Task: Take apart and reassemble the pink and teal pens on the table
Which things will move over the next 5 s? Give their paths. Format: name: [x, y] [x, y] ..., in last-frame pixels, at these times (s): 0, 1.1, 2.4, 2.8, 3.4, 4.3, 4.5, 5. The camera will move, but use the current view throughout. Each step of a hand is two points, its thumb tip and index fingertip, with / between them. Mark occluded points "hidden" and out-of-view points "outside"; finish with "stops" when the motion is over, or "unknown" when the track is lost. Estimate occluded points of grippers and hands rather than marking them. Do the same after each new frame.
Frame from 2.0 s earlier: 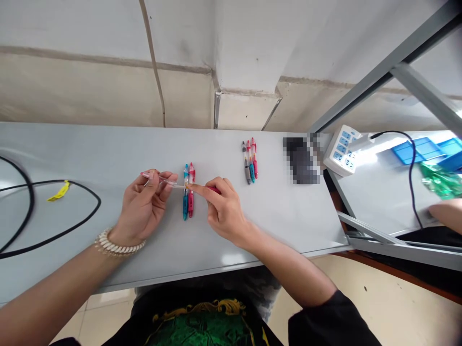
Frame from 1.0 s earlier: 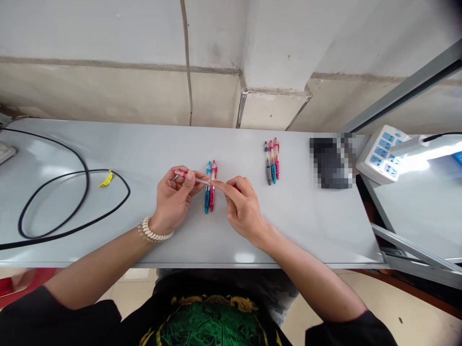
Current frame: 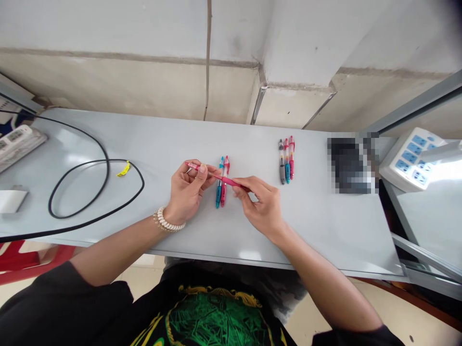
pink pen: [218, 177] [202, 182] [266, 161] [278, 163] stops
dark pink pen: [224, 184] [224, 184] [224, 184] [224, 184] [236, 177] [198, 186] [192, 187] [203, 179]
left hand: [207, 165]/[202, 168] [178, 152]/[187, 179] [214, 173]/[212, 167] [223, 184]/[223, 184] [220, 178]/[221, 185] [182, 154]/[186, 175] [173, 148]/[180, 172] [196, 159]/[184, 176]
right hand: [235, 187]/[231, 182] [213, 202]/[210, 199] [270, 176]/[264, 174] [232, 188]/[232, 183] [229, 193]/[227, 191] [211, 199]/[211, 196] [207, 198]/[208, 206] [218, 187]/[216, 178]

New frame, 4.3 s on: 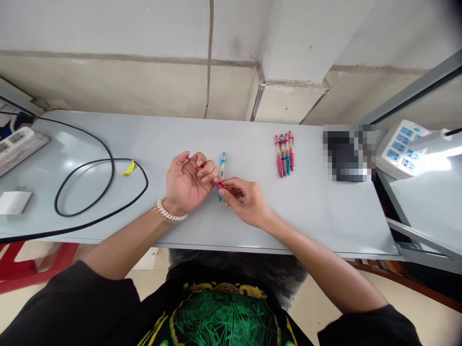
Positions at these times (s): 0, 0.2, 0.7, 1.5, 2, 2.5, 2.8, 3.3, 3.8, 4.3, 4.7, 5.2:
dark pink pen: [208, 176] [201, 176] [220, 163] [233, 162] [224, 164] [218, 163] [222, 163] [222, 169] [217, 170] [222, 169] [230, 165] [228, 168]
left hand: [188, 148]/[195, 167] [180, 142]/[188, 165] [203, 152]/[193, 168] [180, 146]/[197, 162] [181, 145]/[199, 165] [171, 138]/[186, 157] [181, 142]/[190, 159] [190, 149]/[200, 164] [182, 143]/[196, 164] [184, 148]/[197, 164] [183, 146]/[191, 162] [181, 144]/[194, 164]
right hand: [218, 191]/[217, 189] [215, 189]/[215, 198] [224, 178]/[221, 171] [225, 178]/[222, 176] [232, 180]/[216, 175] [239, 177]/[223, 169] [242, 179]/[224, 171] [233, 182]/[226, 181] [229, 179]/[225, 179] [226, 181]/[226, 176] [224, 182]/[224, 174] [227, 176]/[222, 178]

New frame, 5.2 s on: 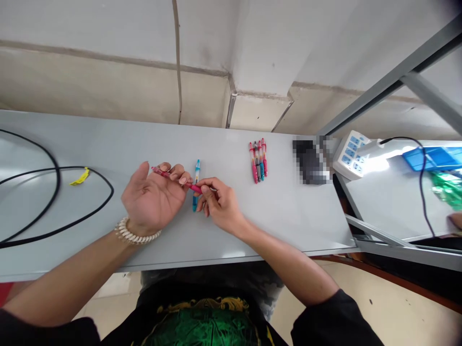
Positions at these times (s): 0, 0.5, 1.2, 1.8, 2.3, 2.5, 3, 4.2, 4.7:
dark pink pen: [184, 184] [181, 186] [181, 189] [173, 195] [163, 199] [161, 195] [180, 189] [247, 163] [247, 163]
teal pen: [196, 184] [196, 184] [196, 184] [196, 184] [196, 184] [196, 184] [196, 184] [208, 169] [199, 177]
left hand: [143, 154]/[159, 176] [141, 153]/[160, 175] [143, 152]/[162, 176] [145, 156]/[157, 181] [135, 153]/[142, 182] [131, 148]/[144, 180] [143, 155]/[174, 178] [211, 164]/[205, 152] [200, 168]/[198, 167]
right hand: [199, 187]/[195, 188] [197, 191]/[193, 196] [190, 201]/[191, 199] [191, 197]/[179, 216] [198, 190]/[186, 203] [197, 191]/[186, 202] [195, 205]/[192, 204] [205, 184]/[208, 176] [208, 189]/[207, 201]

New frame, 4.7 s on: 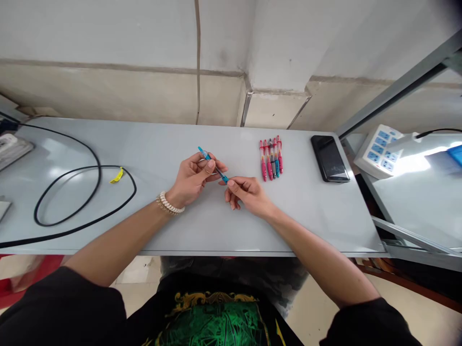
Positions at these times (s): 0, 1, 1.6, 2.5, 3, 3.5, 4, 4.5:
teal pen: [217, 170] [217, 166] [220, 167] [223, 171] [221, 168] [218, 168] [217, 170] [195, 178]
left hand: [219, 162]/[216, 161] [215, 158]/[208, 160] [210, 154]/[207, 158] [219, 159]/[216, 165] [217, 157]/[213, 163] [216, 157]/[213, 162] [218, 160]/[213, 165] [173, 145]/[178, 171]
right hand: [226, 181]/[224, 194] [229, 173]/[230, 172] [231, 173]/[225, 169] [232, 179]/[235, 169] [228, 180]/[234, 170] [233, 175]/[233, 173] [229, 178]/[228, 180] [226, 182]/[228, 185]

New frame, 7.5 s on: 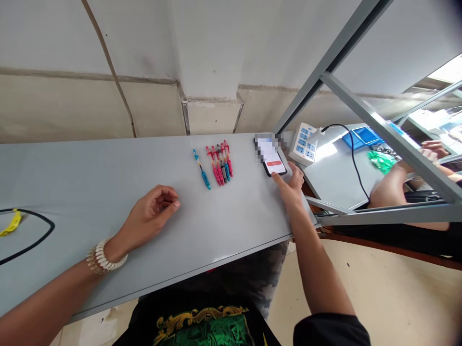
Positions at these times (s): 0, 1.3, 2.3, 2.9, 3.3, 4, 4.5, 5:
bunch of pink, teal and grey pens: [224, 162] [210, 157] [199, 166] [178, 193] [176, 195] [174, 195] [169, 191] [168, 195]
left hand: [183, 203]/[176, 199] [183, 204]/[178, 203] [182, 202]/[176, 202] [156, 184]/[164, 188] [157, 181]/[164, 202] [166, 187]/[170, 200] [163, 186]/[156, 206] [151, 183]/[171, 191]
right hand: [274, 173]/[287, 162] [201, 169]/[213, 152] [204, 165]/[201, 155] [172, 188]/[169, 190] [166, 191]/[164, 190] [166, 193]/[150, 182] [169, 187]/[152, 178] [180, 183]/[173, 187]

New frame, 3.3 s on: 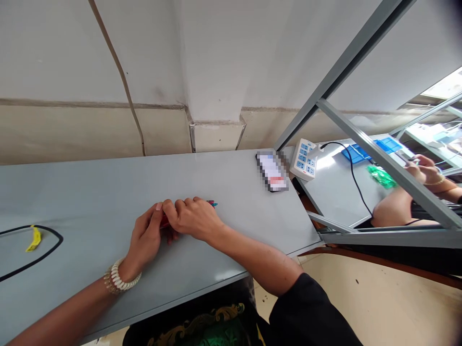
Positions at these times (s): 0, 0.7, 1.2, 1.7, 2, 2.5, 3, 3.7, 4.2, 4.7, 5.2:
bunch of pink, teal and grey pens: [182, 213] [180, 214] [174, 210] [172, 215] [178, 214] [214, 182] [166, 222] [150, 222] [175, 199] [170, 211] [170, 211]
left hand: [165, 201]/[170, 220] [174, 207]/[176, 218] [170, 205]/[163, 225] [159, 203]/[177, 209] [168, 207]/[171, 212] [160, 225]/[172, 207] [182, 236]/[157, 204] [172, 218]/[152, 206] [170, 202]/[160, 184] [172, 210]/[171, 195] [162, 207]/[158, 192]
right hand: [172, 209]/[170, 207] [172, 211]/[158, 200] [176, 206]/[159, 196] [186, 201]/[179, 204] [185, 202]/[178, 207] [198, 175]/[207, 193] [151, 231]/[174, 225] [157, 241]/[145, 226] [175, 214]/[180, 187] [177, 224]/[176, 197] [183, 215]/[179, 210]

